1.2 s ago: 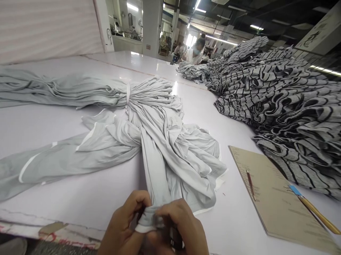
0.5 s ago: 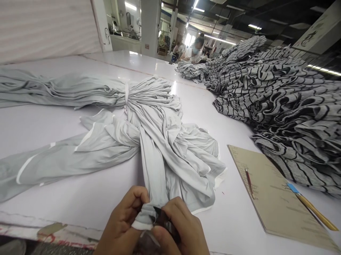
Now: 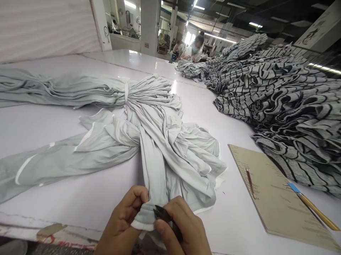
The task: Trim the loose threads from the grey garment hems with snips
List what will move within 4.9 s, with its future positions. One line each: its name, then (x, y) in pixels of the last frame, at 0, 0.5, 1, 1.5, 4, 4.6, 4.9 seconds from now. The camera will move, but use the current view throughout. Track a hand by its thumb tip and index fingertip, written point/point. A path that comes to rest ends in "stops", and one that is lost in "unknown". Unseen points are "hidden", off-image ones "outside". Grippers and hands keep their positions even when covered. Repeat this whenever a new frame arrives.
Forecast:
black thread snips: (167, 220) (166, 221) (166, 221) (192, 190) (196, 227) (193, 243) (190, 234)
grey garment with white hem: (155, 181) (155, 181) (155, 180) (157, 183) (122, 162) stops
left hand: (162, 214)/(146, 208) (155, 220)/(149, 213) (161, 214)/(149, 211) (149, 191)/(150, 214) unknown
right hand: (158, 219)/(161, 228) (157, 220)/(158, 219) (157, 222)/(158, 228) (181, 186)/(182, 191) (185, 221)/(186, 222) (175, 246)/(180, 240) (178, 233)/(179, 224)

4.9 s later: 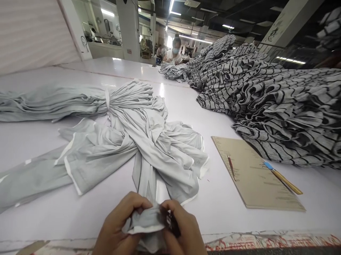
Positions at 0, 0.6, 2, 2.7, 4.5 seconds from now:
black thread snips: (172, 222) (167, 232) outside (167, 224) (149, 242)
grey garment with white hem: (146, 191) (143, 189) (91, 188) stops
grey garment with white hem: hidden hidden (135, 203) (139, 191) (138, 184)
right hand: (161, 223)/(162, 215) (155, 234)/(159, 229) outside/(143, 249) (154, 219)/(156, 228) (143, 245)/(150, 246)

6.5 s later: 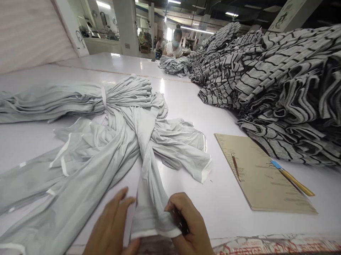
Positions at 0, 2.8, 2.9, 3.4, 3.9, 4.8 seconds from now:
black thread snips: (181, 222) (186, 219) (182, 220) (167, 236) (165, 241) (168, 239)
grey garment with white hem: (151, 195) (83, 203) stops
grey garment with white hem: hidden (153, 186) (148, 187) (144, 185) stops
left hand: (136, 225)/(140, 196) (154, 212)/(156, 232) (154, 209)/(152, 235) (156, 216)/(148, 237) (158, 217)/(148, 242) (158, 219)/(151, 240)
right hand: (168, 220)/(166, 218) (163, 229)/(175, 222) (163, 226)/(168, 214) (158, 243)/(159, 235) (158, 243)/(162, 239) (162, 241)/(162, 240)

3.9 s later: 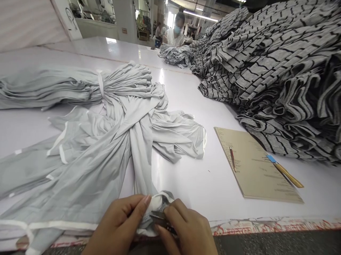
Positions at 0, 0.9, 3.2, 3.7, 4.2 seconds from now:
black thread snips: (164, 222) (167, 221) (169, 187) (163, 200) (166, 199)
grey garment with white hem: (143, 176) (143, 175) (61, 185) stops
right hand: (158, 224)/(161, 221) (162, 222)/(162, 221) (150, 194)/(157, 169) (152, 203)/(150, 197) (154, 198)/(158, 200)

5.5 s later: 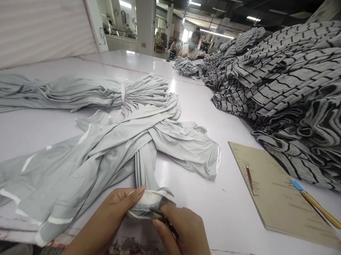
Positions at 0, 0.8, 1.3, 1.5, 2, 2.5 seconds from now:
black thread snips: (166, 221) (173, 212) (196, 196) (210, 207) (198, 237) (189, 243)
grey garment with white hem: (147, 177) (143, 179) (126, 184) (110, 188) stops
grey garment with white hem: hidden (191, 152) (184, 160) (180, 167) (166, 190) (163, 185)
left hand: (153, 194)/(147, 212) (141, 213)/(143, 216) unknown
right hand: (157, 220)/(160, 227) (162, 211)/(164, 215) (192, 194)/(188, 195) (196, 203)/(194, 208) (176, 235)/(179, 221) (179, 240)/(177, 238)

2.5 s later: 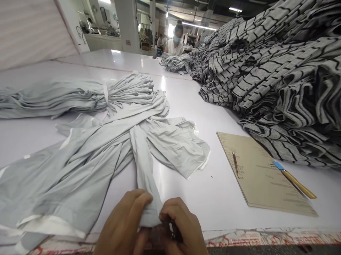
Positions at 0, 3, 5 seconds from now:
black thread snips: (174, 229) (176, 195) (186, 177)
grey garment with white hem: (147, 181) (78, 196) hidden
grey garment with white hem: (180, 154) (149, 176) (88, 180)
right hand: (165, 229)/(162, 227) (168, 197)/(168, 208) (185, 174)/(183, 184)

